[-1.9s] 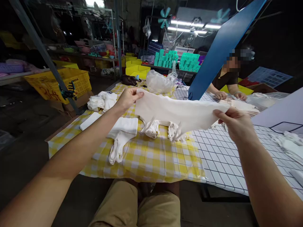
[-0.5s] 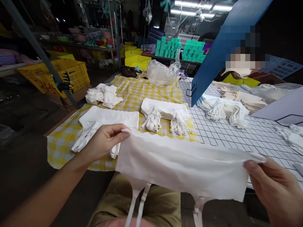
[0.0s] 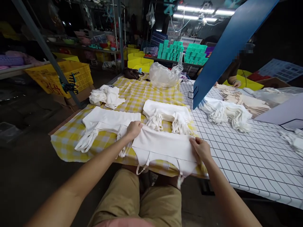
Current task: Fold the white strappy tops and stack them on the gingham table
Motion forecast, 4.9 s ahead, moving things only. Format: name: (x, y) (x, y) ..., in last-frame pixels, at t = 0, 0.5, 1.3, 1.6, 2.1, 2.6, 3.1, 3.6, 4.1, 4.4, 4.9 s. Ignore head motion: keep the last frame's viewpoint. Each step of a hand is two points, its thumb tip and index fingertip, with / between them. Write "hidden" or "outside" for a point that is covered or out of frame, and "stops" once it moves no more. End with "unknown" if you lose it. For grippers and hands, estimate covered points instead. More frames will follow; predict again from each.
left hand: (142, 125)/(142, 128) (164, 151)/(170, 148) (175, 157)/(180, 157) (157, 156)/(157, 149) (147, 154)/(146, 155) (146, 143)/(147, 144) (148, 137)/(147, 138) (144, 155)/(143, 149) (143, 159)/(141, 152) (144, 163)/(143, 156) (140, 134)/(138, 132)
right hand: (190, 139)/(193, 144) (186, 173)/(188, 171) (183, 157)/(182, 157) (181, 148)/(179, 151) (179, 146)/(177, 148) (179, 146)/(177, 148) (179, 145)/(178, 147) (180, 146)/(178, 147) (192, 160)/(191, 159) (197, 179)/(195, 178) (199, 152)/(198, 152)

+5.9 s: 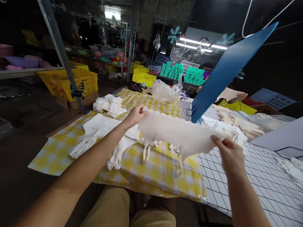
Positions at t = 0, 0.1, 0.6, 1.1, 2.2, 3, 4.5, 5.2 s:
white strappy top: (176, 134) (179, 130) (162, 172) (162, 172) (105, 136) (116, 130) (111, 127) (111, 127)
left hand: (147, 114)/(145, 114) (147, 112)/(145, 112) (125, 170)/(136, 171) (126, 167)/(137, 169) (75, 111)/(76, 114) (98, 114)/(96, 116) (134, 121)/(135, 117) (149, 115)/(147, 113)
right hand: (211, 137)/(210, 137) (217, 139)/(217, 137) (195, 195)/(191, 193) (196, 193)/(191, 192) (139, 129)/(140, 138) (138, 125)/(139, 127) (185, 132)/(184, 129) (185, 126)/(184, 125)

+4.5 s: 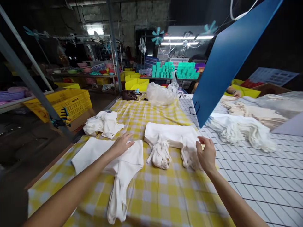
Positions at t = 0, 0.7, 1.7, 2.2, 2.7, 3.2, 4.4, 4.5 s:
white strappy top: (171, 133) (169, 133) (168, 134) (169, 133) (176, 128) (184, 130) (191, 203) (197, 207)
left hand: (133, 141)/(134, 135) (149, 127)/(147, 125) (149, 126)/(148, 127) (152, 122)/(151, 123) (153, 113)/(153, 114) (150, 106)/(150, 110) (151, 179)/(150, 175) (150, 178)/(150, 172)
right hand: (197, 142)/(195, 138) (193, 131)/(192, 130) (193, 130)/(190, 130) (193, 130)/(189, 132) (209, 118)/(206, 122) (239, 120)/(232, 121) (240, 195)/(237, 193) (251, 195)/(245, 192)

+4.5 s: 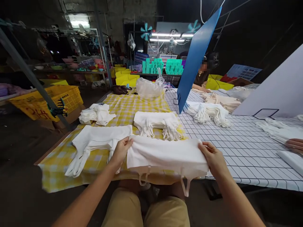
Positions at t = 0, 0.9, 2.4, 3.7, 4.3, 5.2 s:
white strappy top: (167, 156) (160, 157) (159, 157) (163, 131) (162, 123) (159, 164)
right hand: (198, 144)/(198, 145) (186, 143)/(184, 145) (187, 143)/(185, 146) (195, 125)/(198, 129) (200, 129)/(198, 129) (193, 176)/(192, 176)

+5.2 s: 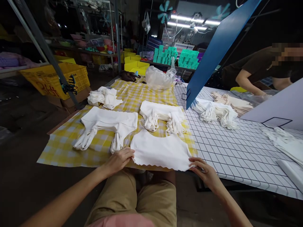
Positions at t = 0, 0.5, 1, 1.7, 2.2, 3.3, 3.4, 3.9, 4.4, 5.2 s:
white strappy top: (160, 151) (176, 156) (161, 149) (157, 144) (158, 144) (156, 144) stops
left hand: (130, 157)/(134, 160) (131, 137)/(130, 135) (138, 129)/(138, 130) (167, 151)/(171, 148) (169, 155)/(173, 150) (182, 149)/(185, 147) (182, 151)/(186, 144) (182, 153)/(185, 141) (182, 153)/(186, 143) (182, 155)/(187, 155)
right hand: (191, 167)/(189, 167) (230, 154)/(229, 154) (185, 137)/(187, 141) (175, 164)/(176, 161) (179, 164)/(175, 162) (196, 154)/(189, 147) (192, 153)/(186, 145) (196, 157)/(187, 153) (197, 161)/(188, 158) (203, 155)/(199, 154)

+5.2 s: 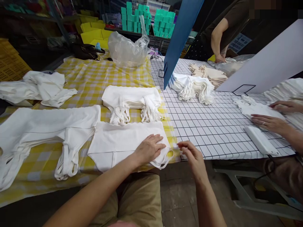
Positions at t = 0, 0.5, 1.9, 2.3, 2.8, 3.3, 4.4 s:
left hand: (160, 149)/(165, 147) (160, 149)/(165, 148) (133, 157)/(141, 150) (116, 180)/(111, 175) (119, 178)/(114, 175) (121, 179)/(117, 173) (108, 133)/(112, 133)
right hand: (182, 146)/(177, 146) (173, 149)/(167, 150) (170, 158)/(167, 155) (149, 162)/(150, 157) (153, 160)/(150, 160) (155, 156)/(151, 156) (150, 135)/(150, 138)

